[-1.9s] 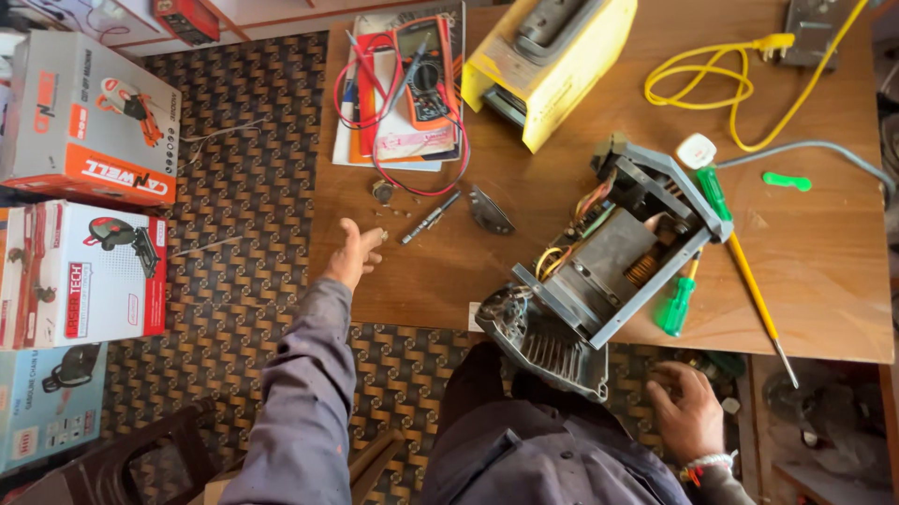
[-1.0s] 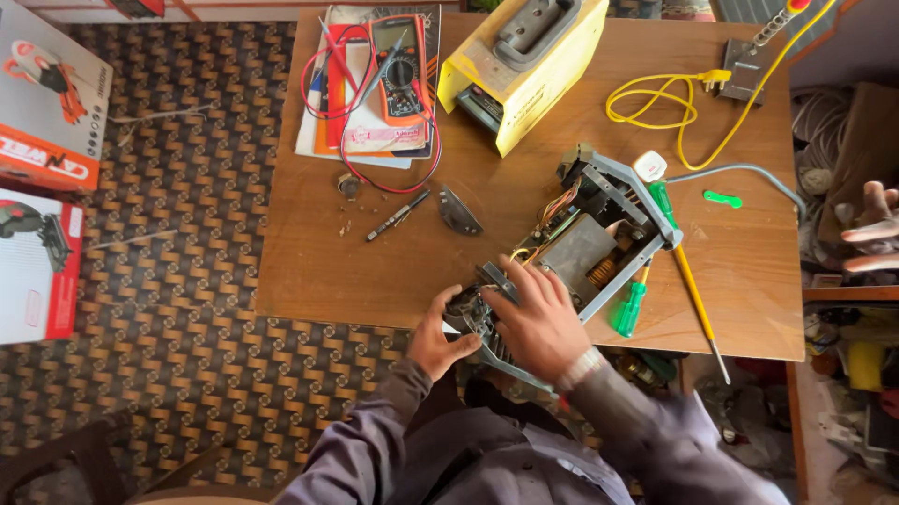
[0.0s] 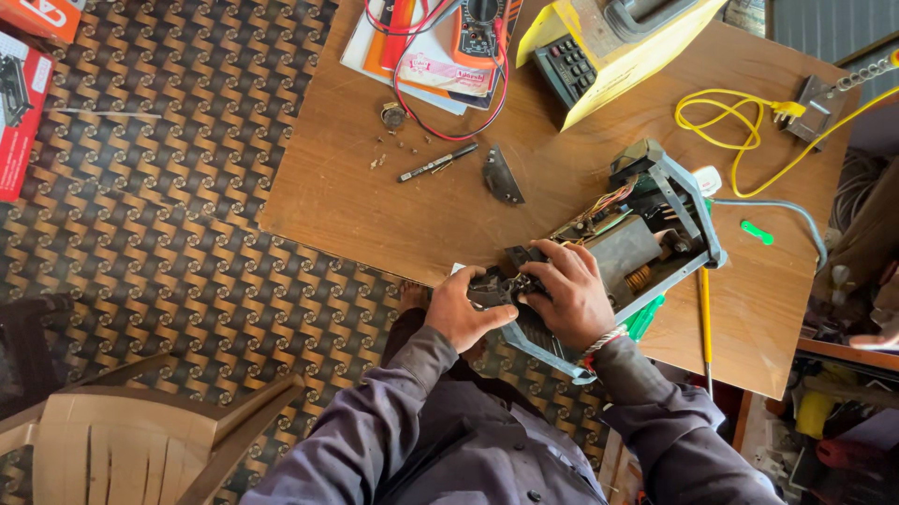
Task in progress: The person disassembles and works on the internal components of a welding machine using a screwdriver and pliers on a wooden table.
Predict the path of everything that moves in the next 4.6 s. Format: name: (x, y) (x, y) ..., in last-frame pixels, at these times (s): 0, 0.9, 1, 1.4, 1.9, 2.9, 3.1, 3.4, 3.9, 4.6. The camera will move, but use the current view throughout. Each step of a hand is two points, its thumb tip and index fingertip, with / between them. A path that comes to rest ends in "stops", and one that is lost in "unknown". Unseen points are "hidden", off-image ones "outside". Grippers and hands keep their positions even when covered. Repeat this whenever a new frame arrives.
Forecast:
open welding machine chassis: (618, 255) (634, 251) (620, 251) (612, 264) (600, 258) (604, 248) (614, 248) (627, 249) stops
short green-handled screwdriver: (650, 310) (650, 310) (650, 310) (650, 310) (654, 323) (566, 361) (554, 348) (546, 346) (552, 347) (561, 342)
black vented end panel: (537, 337) (546, 327) (545, 323) (554, 339) (556, 334) (550, 303) (550, 288) stops
small wired potentiometer: hidden hidden hidden (515, 275) (501, 272) (501, 258) (511, 253) (521, 251) (512, 259) (517, 262)
left hand: (512, 312)/(486, 277) (528, 282)/(513, 272) (528, 282)/(512, 270) (511, 273)/(514, 271) (501, 266)/(503, 268) (492, 248)/(509, 253) (498, 249)/(515, 255) (516, 257)/(528, 256) (513, 278)/(514, 253) (513, 277)/(514, 269)
right hand: (525, 300)/(524, 265) (541, 289)/(546, 252) (578, 306)/(594, 276) (644, 365)/(666, 349) (661, 349)/(670, 334) (580, 385)/(598, 353) (563, 364)/(579, 336) (550, 362)/(568, 333) (559, 357)/(577, 331) (568, 349)/(581, 326)

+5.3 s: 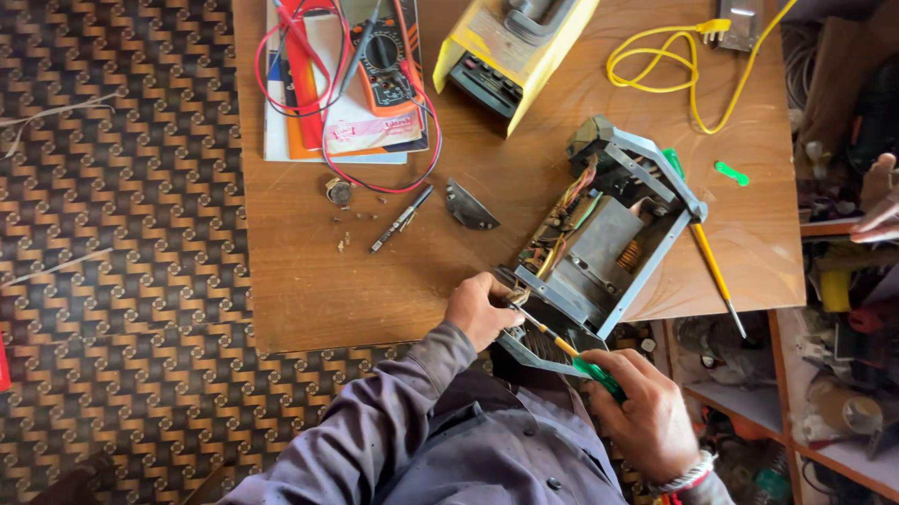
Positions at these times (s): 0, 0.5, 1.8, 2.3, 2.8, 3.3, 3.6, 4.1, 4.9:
short green-handled screwdriver: (579, 359) (587, 347) (563, 333) (547, 341) (564, 324) (545, 345) (539, 338) (569, 354) (555, 336)
left hand: (521, 316)/(508, 300) (526, 315)/(512, 300) (515, 315)/(505, 300) (511, 306)/(500, 293) (510, 314)/(511, 297) (509, 301)/(501, 285) (517, 301)/(507, 289) (520, 308)/(521, 290) (517, 298)/(508, 287)
right hand: (593, 386)/(587, 357) (601, 368)/(599, 339) (612, 369)/(563, 321) (559, 376)/(549, 336) (591, 348)/(562, 318) (550, 367)/(545, 331) (544, 367)/(544, 332) (570, 375)/(569, 338) (571, 375)/(558, 328)

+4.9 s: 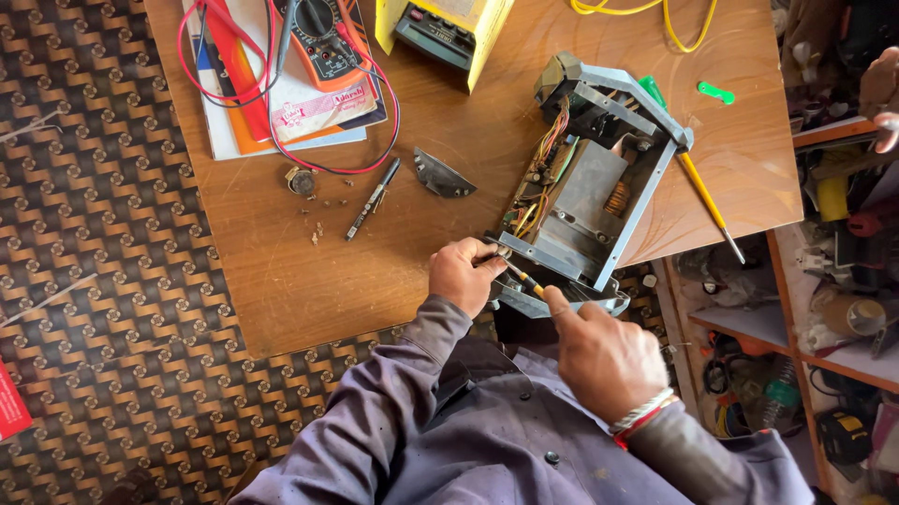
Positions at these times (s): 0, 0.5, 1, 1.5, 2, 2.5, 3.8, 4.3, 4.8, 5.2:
short green-handled screwdriver: (545, 296) (558, 312) (561, 316) (556, 304) (536, 304) (551, 315) (541, 330) (551, 331) (551, 333) (567, 333)
small wired potentiometer: (499, 252) (503, 263) (503, 266) (497, 259) (492, 255) (496, 252) (496, 263) (501, 266) stops
left hand: (505, 260)/(494, 250) (505, 276)/(497, 258) (506, 281)/(500, 270) (504, 271)/(494, 260) (500, 261)/(488, 252) (503, 261)/(494, 245) (501, 276)/(491, 262) (504, 278)/(496, 260) (501, 278)/(495, 261) (503, 284)/(500, 269)
right hand: (568, 333)/(549, 287) (567, 338)/(559, 298) (574, 343)/(562, 305) (566, 327)/(557, 292) (547, 333)/(540, 299) (551, 331)/(552, 303) (546, 341)/(526, 323) (563, 334)/(541, 323) (551, 339)/(548, 334) (565, 353)/(572, 321)

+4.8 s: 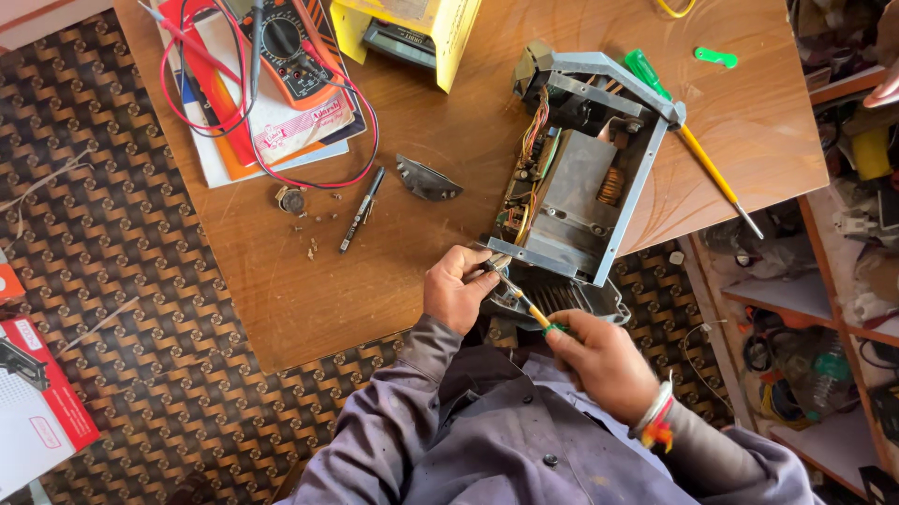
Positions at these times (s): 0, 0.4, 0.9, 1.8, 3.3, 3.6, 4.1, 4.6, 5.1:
short green-handled screwdriver: (548, 325) (563, 324) (573, 314) (557, 248) (578, 273) (581, 275) (577, 277) (563, 273) (572, 273)
left hand: (497, 273)/(488, 257) (497, 280)/(494, 265) (500, 281)/(487, 268) (520, 280)/(503, 260) (518, 285)/(506, 269) (517, 282)/(505, 268) (513, 282)/(504, 270) (513, 280)/(501, 276) (516, 274)/(502, 271)
right hand: (548, 332)/(547, 327) (562, 346)/(567, 312) (606, 352)/(604, 319) (646, 194)/(603, 223) (589, 282)/(576, 259) (593, 280)/(585, 263) (583, 279)/(586, 267) (592, 284)/(593, 274) (576, 273)/(589, 270)

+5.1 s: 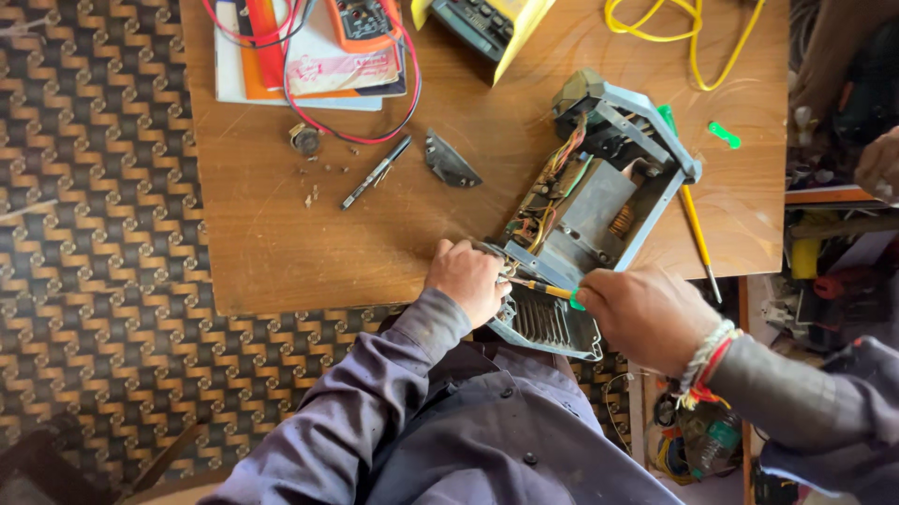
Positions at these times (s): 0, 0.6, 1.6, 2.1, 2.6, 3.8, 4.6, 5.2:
open welding machine chassis: (598, 195) (597, 200) (604, 198) (603, 205) (606, 204) (595, 223) (586, 252) (571, 243)
short green-handled screwdriver: (573, 296) (563, 299) (640, 307) (530, 285) (652, 332) (645, 332) (639, 303) hidden
black vented end panel: (544, 323) (544, 323) (544, 323) (556, 334) (551, 318) (524, 338) stops
small wired potentiometer: (504, 271) (504, 275) (508, 275) hidden hidden (492, 274) (474, 313) hidden
left hand: (508, 287)/(495, 280) (505, 291)/(488, 284) (520, 294)/(501, 280) (502, 293)/(500, 279) (497, 260)/(484, 250) (499, 290)/(488, 268) (495, 317)/(473, 301) (492, 304)/(475, 288)
right hand: (579, 296)/(589, 298) (574, 313)/(588, 309) (608, 326)/(630, 316) (515, 298)/(516, 272) (617, 328)/(628, 319) (616, 336)/(619, 337) (535, 327)/(527, 310) (493, 307)/(486, 290)

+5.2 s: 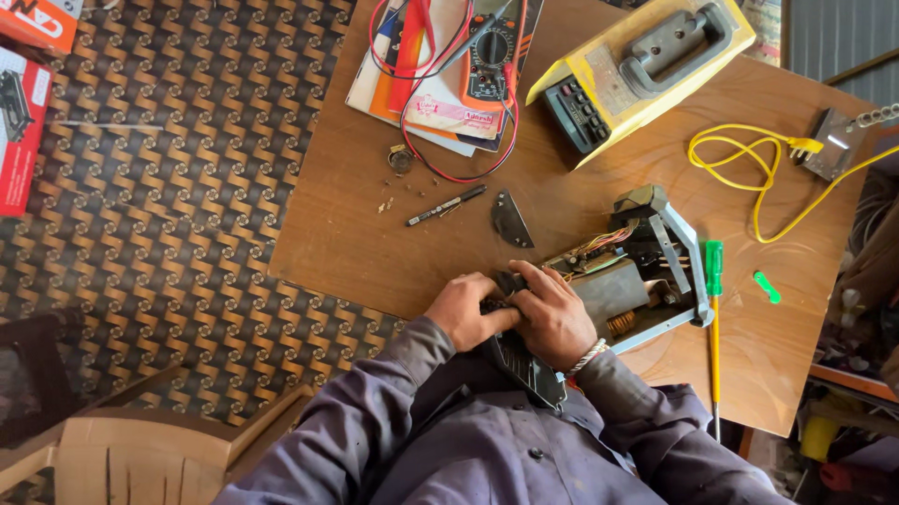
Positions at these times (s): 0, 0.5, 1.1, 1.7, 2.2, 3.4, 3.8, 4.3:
open welding machine chassis: (607, 290) (613, 281) (615, 274) (619, 273) (616, 286) (612, 296) (616, 282) (628, 266)
left hand: (513, 318)/(502, 299) (509, 321)/(496, 302) (512, 315)/(500, 301) (510, 313)/(500, 300) (514, 316)/(498, 304) (502, 312)/(499, 315) (512, 335)/(508, 323) (511, 318)/(518, 302)
right hand: (513, 320)/(514, 302) (513, 321)/(513, 305) (518, 314)/(519, 299) (528, 317)/(517, 289) (713, 350)/(731, 344) (643, 341)/(650, 345) (642, 324)/(657, 333) (604, 447)/(608, 425)

